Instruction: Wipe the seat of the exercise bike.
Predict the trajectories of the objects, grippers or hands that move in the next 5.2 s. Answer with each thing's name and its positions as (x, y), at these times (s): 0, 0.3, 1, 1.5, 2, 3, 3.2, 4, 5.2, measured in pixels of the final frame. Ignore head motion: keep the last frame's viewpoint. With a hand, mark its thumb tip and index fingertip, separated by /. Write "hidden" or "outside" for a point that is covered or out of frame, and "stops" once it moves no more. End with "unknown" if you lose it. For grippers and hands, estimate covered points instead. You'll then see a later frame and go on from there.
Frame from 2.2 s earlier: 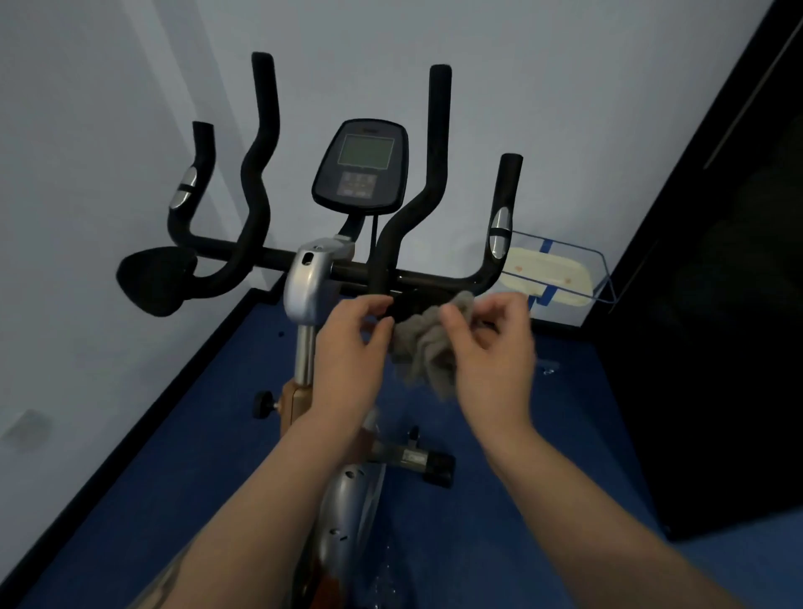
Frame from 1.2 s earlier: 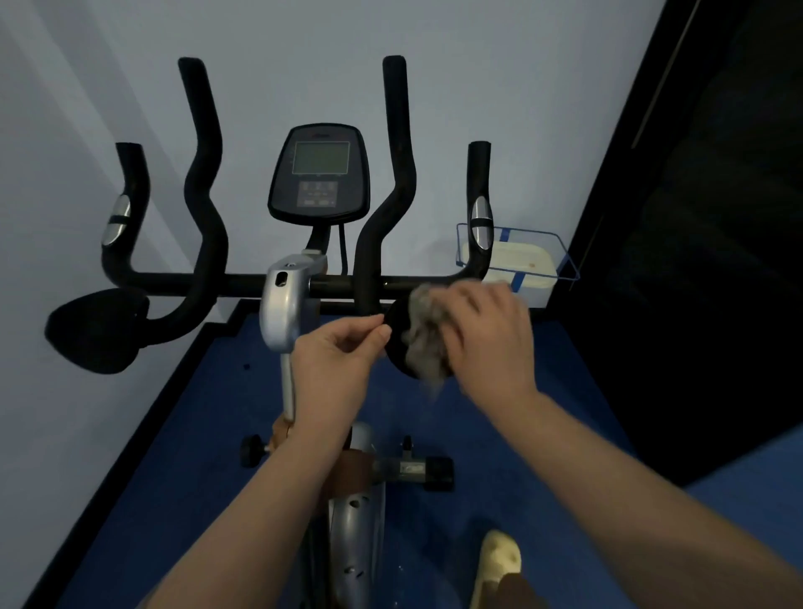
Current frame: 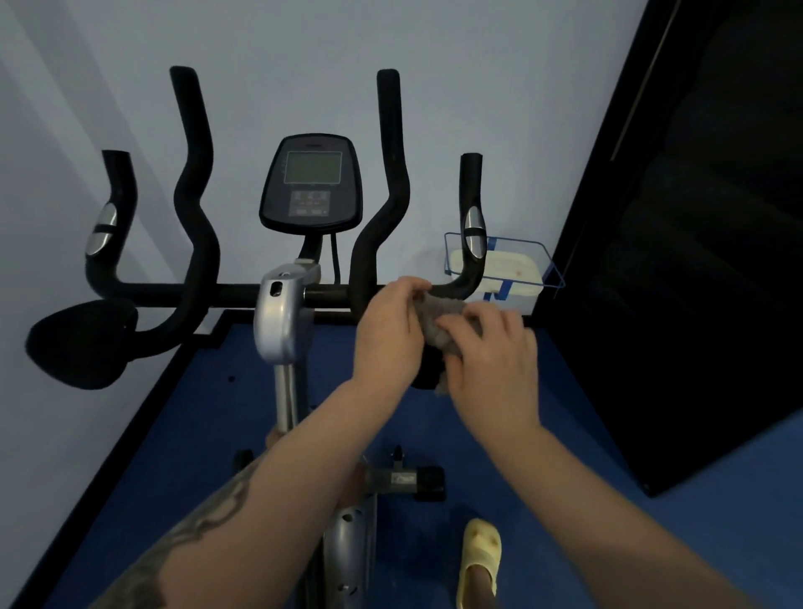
gray cleaning cloth: (440, 324) (453, 333) (438, 324) (416, 323) (389, 322) (406, 319) (419, 328) (432, 340) (415, 362)
left hand: (408, 298)/(427, 285) (412, 297)/(422, 283) (380, 311)/(396, 288) (354, 310)/(361, 298) (373, 345)/(374, 340) (383, 319)/(383, 314) (381, 327)/(384, 323) (383, 326)/(384, 322) (392, 359)/(383, 352)
right hand: (458, 352)/(445, 326) (459, 341)/(466, 319) (429, 282)/(441, 312) (359, 292)/(368, 314) (387, 327)/(371, 323) (367, 301)/(375, 315) (399, 285)/(392, 305) (433, 307)/(439, 304) (358, 317)/(373, 328)

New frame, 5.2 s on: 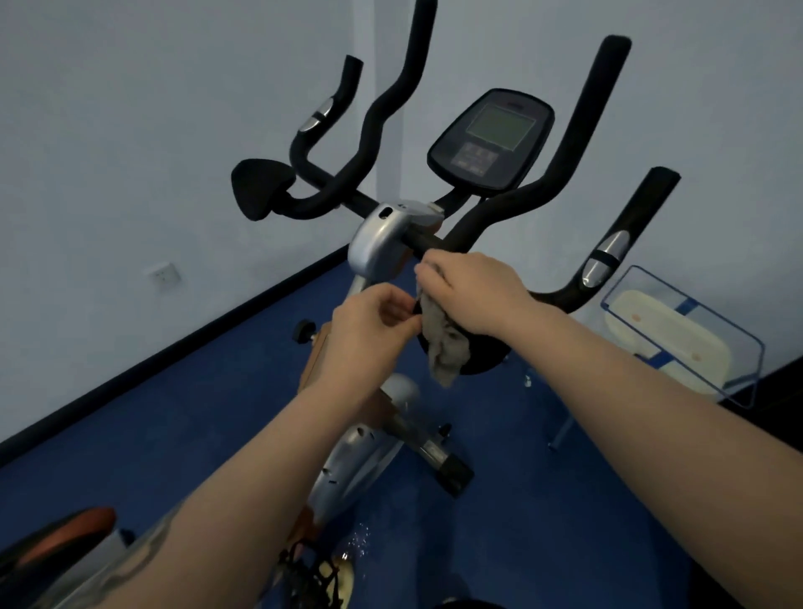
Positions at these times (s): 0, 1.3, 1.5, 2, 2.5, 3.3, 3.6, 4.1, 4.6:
gray cleaning cloth: (443, 337) (473, 345) (470, 341) (468, 324) (447, 333) (443, 326) (461, 327) (476, 345) (482, 369)
left hand: (422, 318)/(417, 307) (429, 300)/(432, 283) (430, 301)/(432, 284) (431, 299)/(428, 289) (425, 314)/(417, 311) (430, 306)/(430, 287) (430, 298)/(433, 281) stops
right hand: (417, 266)/(428, 286) (479, 351)/(505, 353) (478, 350)/(507, 343) (481, 252)/(480, 295) (410, 267)/(427, 296) (441, 265)/(450, 289) (490, 285)/(488, 295) (495, 342)/(512, 327) (520, 374)/(528, 359)

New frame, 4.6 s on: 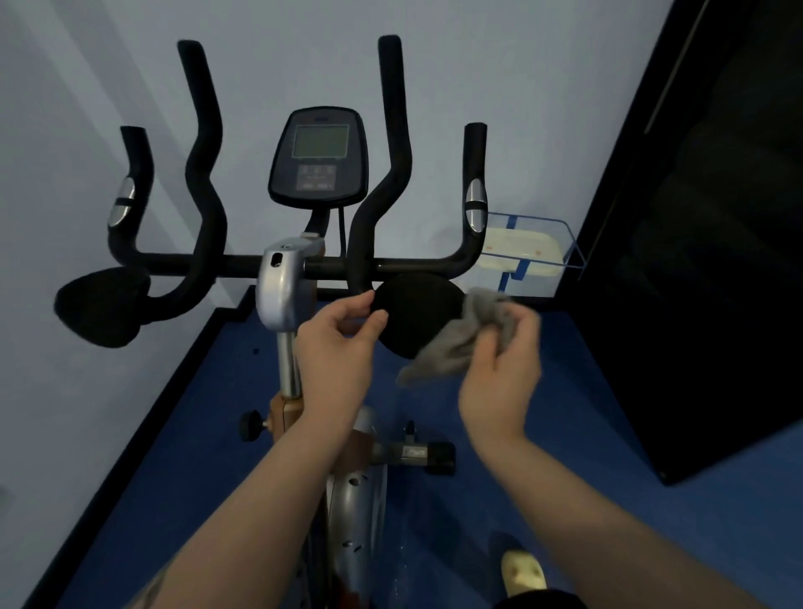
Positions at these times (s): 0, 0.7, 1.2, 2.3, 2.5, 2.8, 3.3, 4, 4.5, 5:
gray cleaning cloth: (462, 335) (375, 307) (420, 330) (440, 318) (437, 318) (430, 324) (427, 308) (428, 312) (430, 339) (430, 349)
left hand: (383, 311)/(373, 289) (368, 334)/(373, 318) (389, 305)/(389, 271) (386, 309)/(369, 289) (386, 307)/(373, 297) (379, 305)/(374, 301) (379, 309)/(374, 303) (381, 308)/(374, 305) (381, 307)/(374, 300) (380, 308)/(373, 298)
right hand: (491, 320)/(492, 304) (374, 326)/(370, 303) (439, 358)/(423, 330) (446, 288)/(459, 287) (419, 257)/(436, 266) (422, 267)/(433, 278) (412, 256)/(420, 262) (427, 264)/(440, 305) (446, 317)/(442, 322) (439, 325)/(444, 327)

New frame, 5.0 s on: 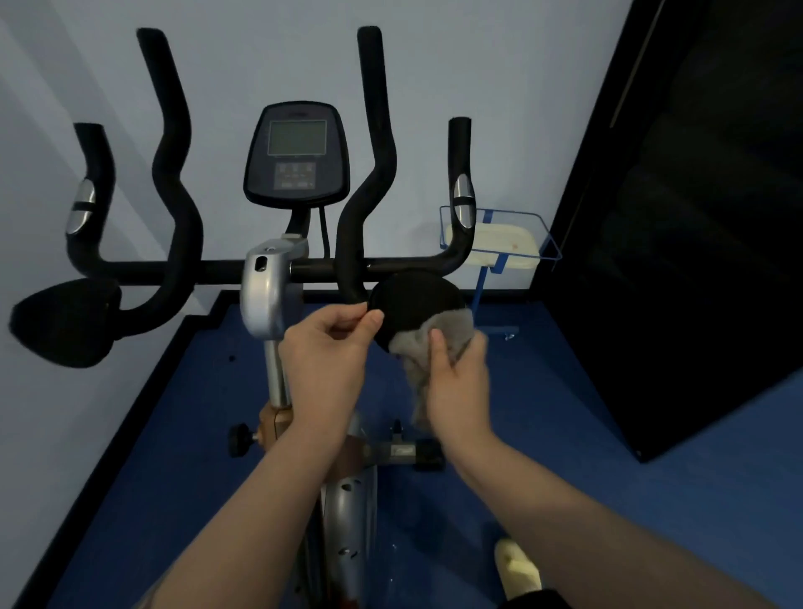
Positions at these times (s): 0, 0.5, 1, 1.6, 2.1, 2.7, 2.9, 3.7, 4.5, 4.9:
gray cleaning cloth: (428, 348) (419, 325) (384, 296) (393, 304) (413, 313) (400, 299) (404, 301) (421, 295) (393, 288) (376, 303)
left hand: (377, 309)/(369, 299) (374, 307)/(367, 300) (361, 326)/(361, 309) (361, 323)/(364, 313) (366, 303)/(370, 304) (383, 283)/(379, 274) (380, 284)/(378, 274) (378, 286)/(380, 272) (367, 312)/(368, 295) (354, 330)/(369, 315)
right hand: (437, 323)/(441, 325) (391, 256)/(391, 255) (397, 318)/(385, 293) (410, 309)/(387, 295) (336, 277)/(371, 303) (401, 259)/(399, 270) (404, 251)/(405, 272) (436, 275)/(435, 264) (397, 306)/(394, 283) (371, 323)/(370, 294)

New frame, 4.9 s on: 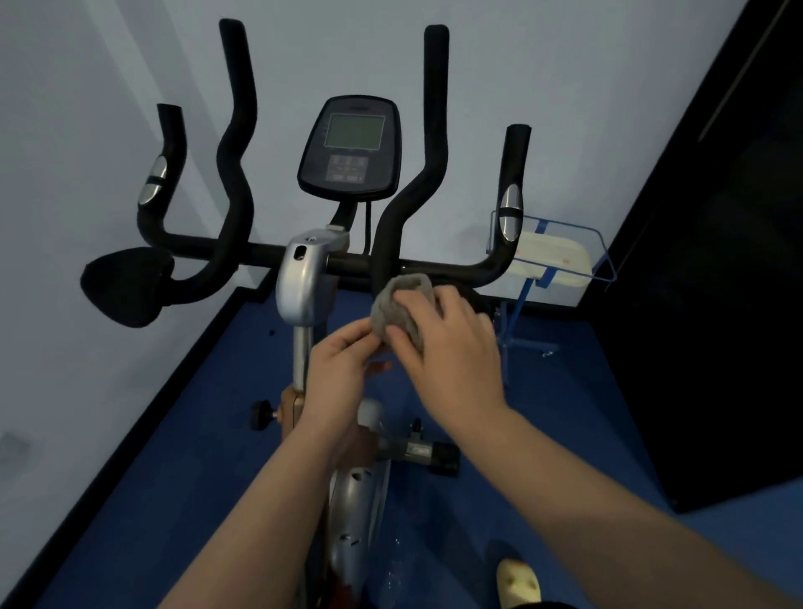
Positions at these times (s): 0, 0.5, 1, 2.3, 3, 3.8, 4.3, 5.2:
gray cleaning cloth: (401, 308) (474, 345) (457, 309) (458, 317) (433, 297) (365, 292) (382, 235) (417, 175)
left hand: (377, 331)/(394, 318) (408, 318)/(398, 289) (408, 317)/(400, 291) (407, 317)/(398, 289) (394, 324)/(395, 290) (402, 305)/(408, 329) (371, 296)/(399, 317) (374, 212)/(384, 212)
right hand: (393, 327)/(397, 298) (481, 357)/(486, 314) (458, 281)/(471, 291) (470, 284)/(474, 273) (448, 282)/(430, 274) (368, 304)/(355, 304) (377, 233)/(364, 219) (422, 156)/(424, 145)

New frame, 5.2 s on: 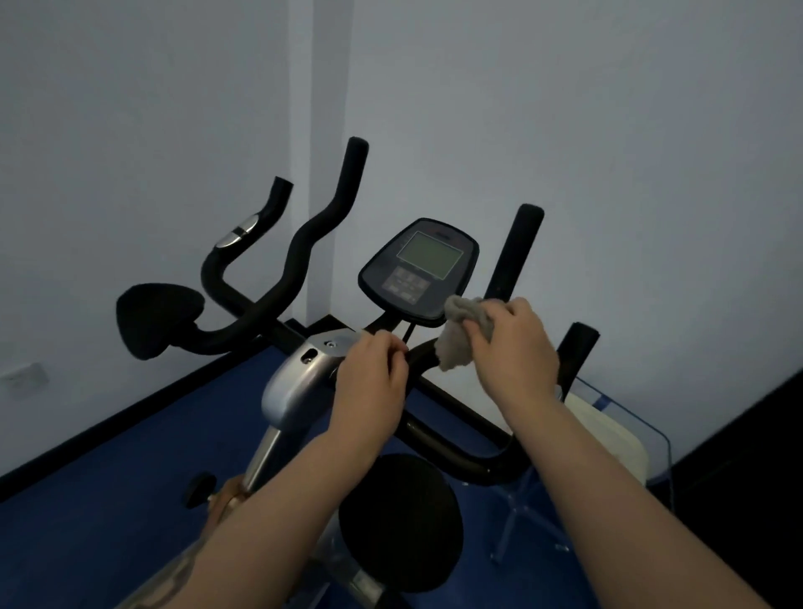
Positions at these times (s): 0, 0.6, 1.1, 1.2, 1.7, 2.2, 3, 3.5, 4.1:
gray cleaning cloth: (460, 329) (465, 336) (489, 317) (471, 331) (511, 264) (487, 281) (472, 311) (379, 379) (377, 372)
left hand: (398, 348)/(408, 353) (401, 350)/(414, 346) (425, 328)/(439, 330) (428, 330)/(443, 334) (433, 323)/(442, 331) (435, 326)/(443, 333) (404, 333)/(417, 326) (345, 392)/(355, 384) (325, 458)/(352, 460)
right hand: (472, 315)/(480, 303) (471, 318)/(474, 307) (494, 325)/(490, 303) (480, 345)/(473, 323) (527, 261)/(516, 248) (503, 280)/(484, 274) (476, 301)/(468, 292) (385, 385)/(362, 377) (384, 369)/(363, 353)

